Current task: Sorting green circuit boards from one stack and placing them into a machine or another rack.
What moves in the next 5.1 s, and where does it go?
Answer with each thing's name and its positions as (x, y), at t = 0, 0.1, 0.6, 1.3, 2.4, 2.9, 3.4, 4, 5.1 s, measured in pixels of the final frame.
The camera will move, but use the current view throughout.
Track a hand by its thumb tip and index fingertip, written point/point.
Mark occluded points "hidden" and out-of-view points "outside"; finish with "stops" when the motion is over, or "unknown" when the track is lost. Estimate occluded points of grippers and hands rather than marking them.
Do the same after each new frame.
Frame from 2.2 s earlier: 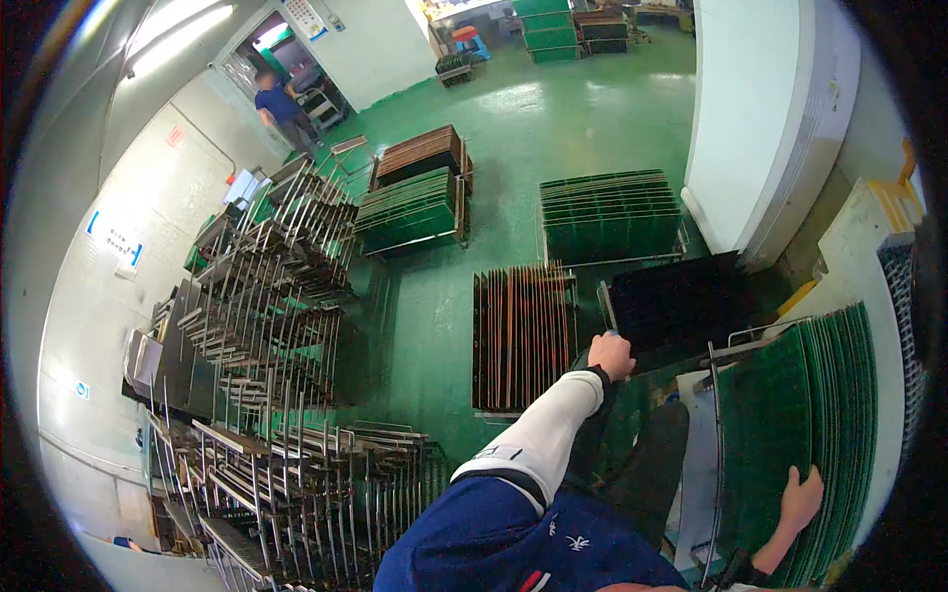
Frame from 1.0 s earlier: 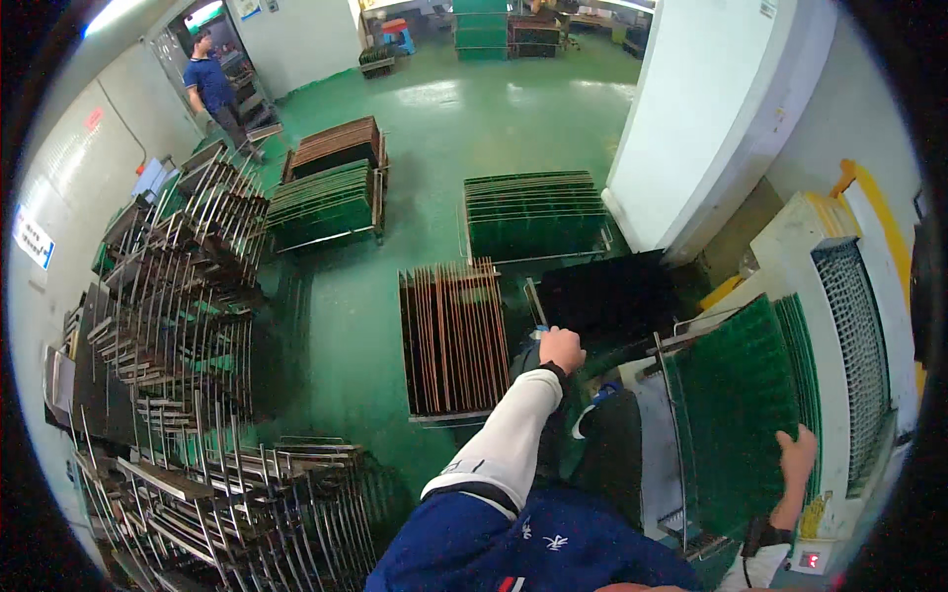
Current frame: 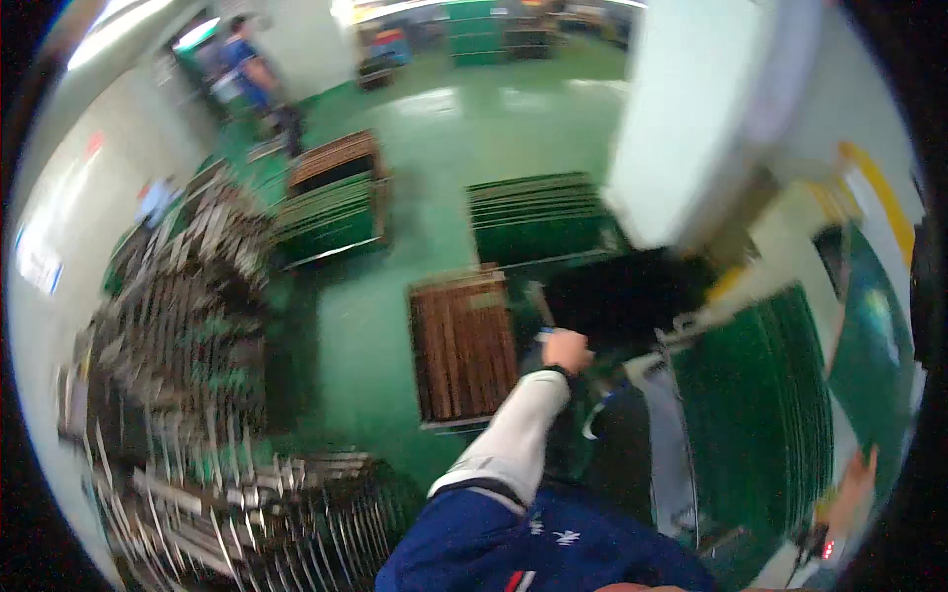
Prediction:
green circuit board: (871, 355) (868, 355) (881, 370) (898, 325) stops
green circuit board: (726, 437) (726, 437) (726, 437) (726, 437) (726, 437) (726, 437) (741, 419) (734, 417) (876, 343)
left hand: (587, 356)/(576, 352) (592, 358)/(578, 354) (570, 354)/(555, 347) (572, 359)/(556, 354) (577, 360)/(561, 354) stops
right hand: (839, 458)/(844, 452) (839, 467)/(852, 460) (857, 408)/(854, 410) (863, 350)/(854, 355) (814, 375)/(819, 363) (745, 446)/(768, 418) (753, 425)/(770, 413) (751, 419)/(760, 414) (875, 431)/(874, 423)

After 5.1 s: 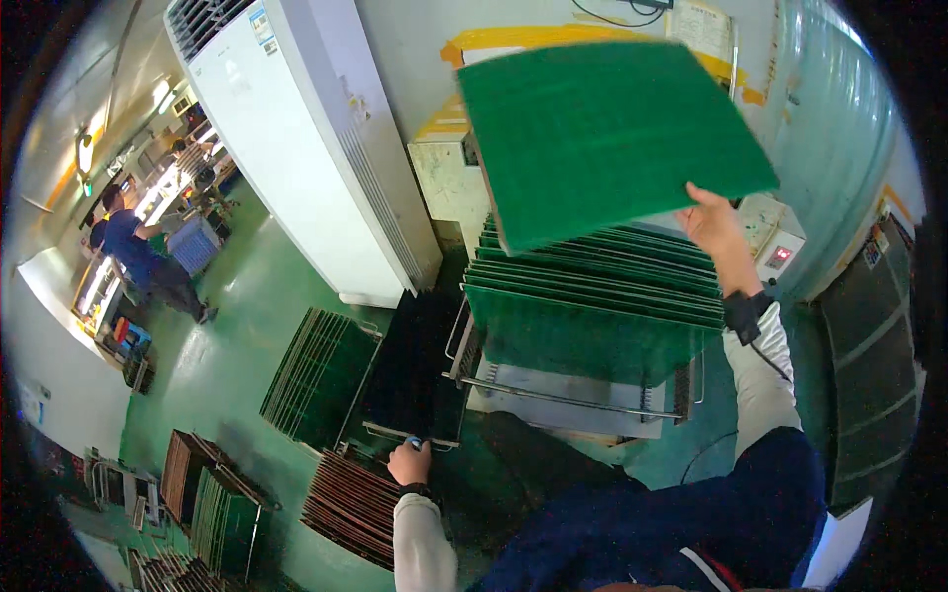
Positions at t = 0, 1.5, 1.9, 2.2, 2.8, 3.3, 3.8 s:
green circuit board: (607, 141) (608, 173) (608, 170) (606, 165) (597, 166) (614, 161) (606, 156)
right hand: (690, 184)/(682, 181) (632, 209)/(627, 215) (633, 203)/(626, 210) (631, 199)/(623, 205) (633, 194)/(628, 201) (641, 194)/(635, 200) (631, 189)/(627, 195)

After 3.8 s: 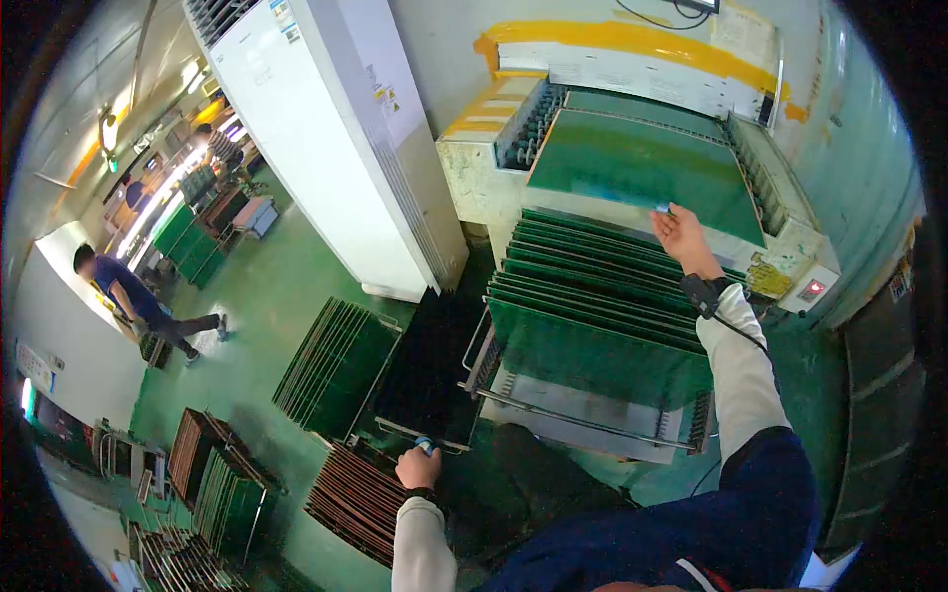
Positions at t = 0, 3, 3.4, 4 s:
green circuit board: (646, 170) (637, 125) stops

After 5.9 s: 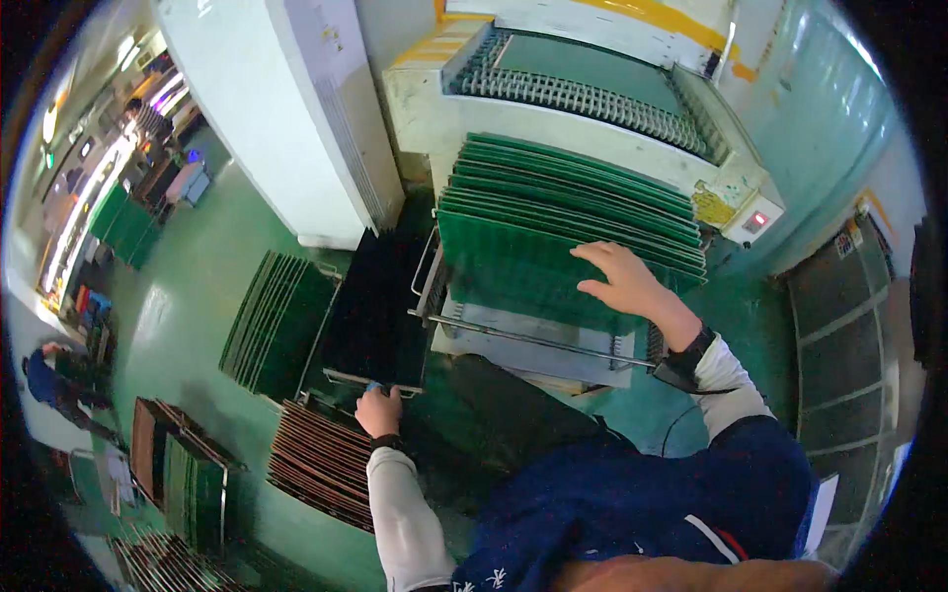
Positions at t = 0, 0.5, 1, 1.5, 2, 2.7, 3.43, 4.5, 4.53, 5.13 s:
right hand: (585, 286)/(577, 251) (572, 262)/(577, 250) (573, 265)/(576, 263) (571, 260)/(572, 258) (569, 264)/(576, 262) stops

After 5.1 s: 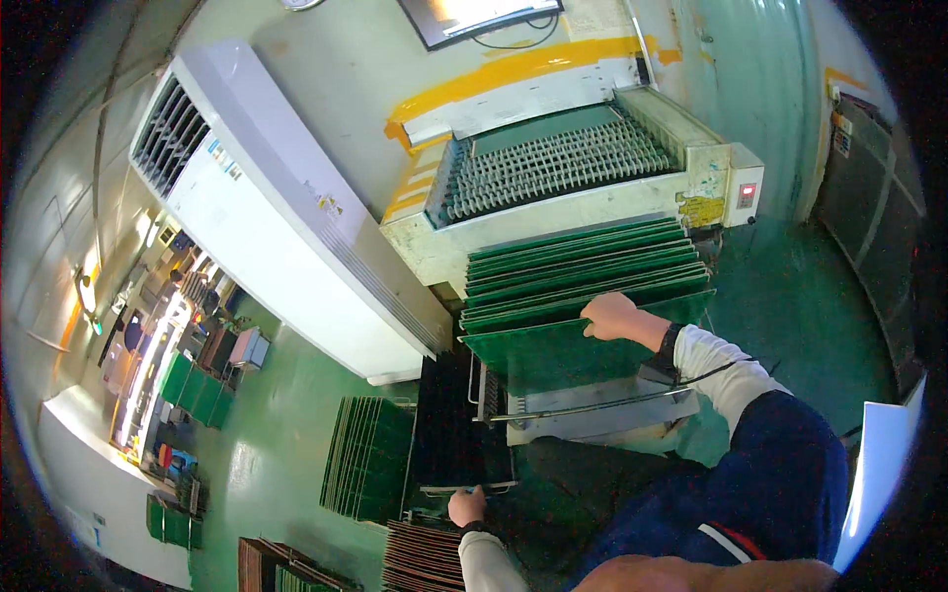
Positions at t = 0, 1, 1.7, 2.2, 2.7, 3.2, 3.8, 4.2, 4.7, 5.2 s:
green circuit board: (581, 348) (542, 178) (557, 166) (524, 174) stops
green circuit board: hidden (577, 340) (577, 340) (577, 340) (577, 340) (568, 352) stops
right hand: (587, 336)/(588, 320) (621, 167)/(614, 166) (569, 189)/(562, 207) (567, 242)/(567, 252) (587, 330)/(575, 316) (588, 323)/(591, 306) (590, 325)/(592, 305) (587, 323)/(591, 303) (585, 324)/(589, 299) (586, 321)/(588, 296)

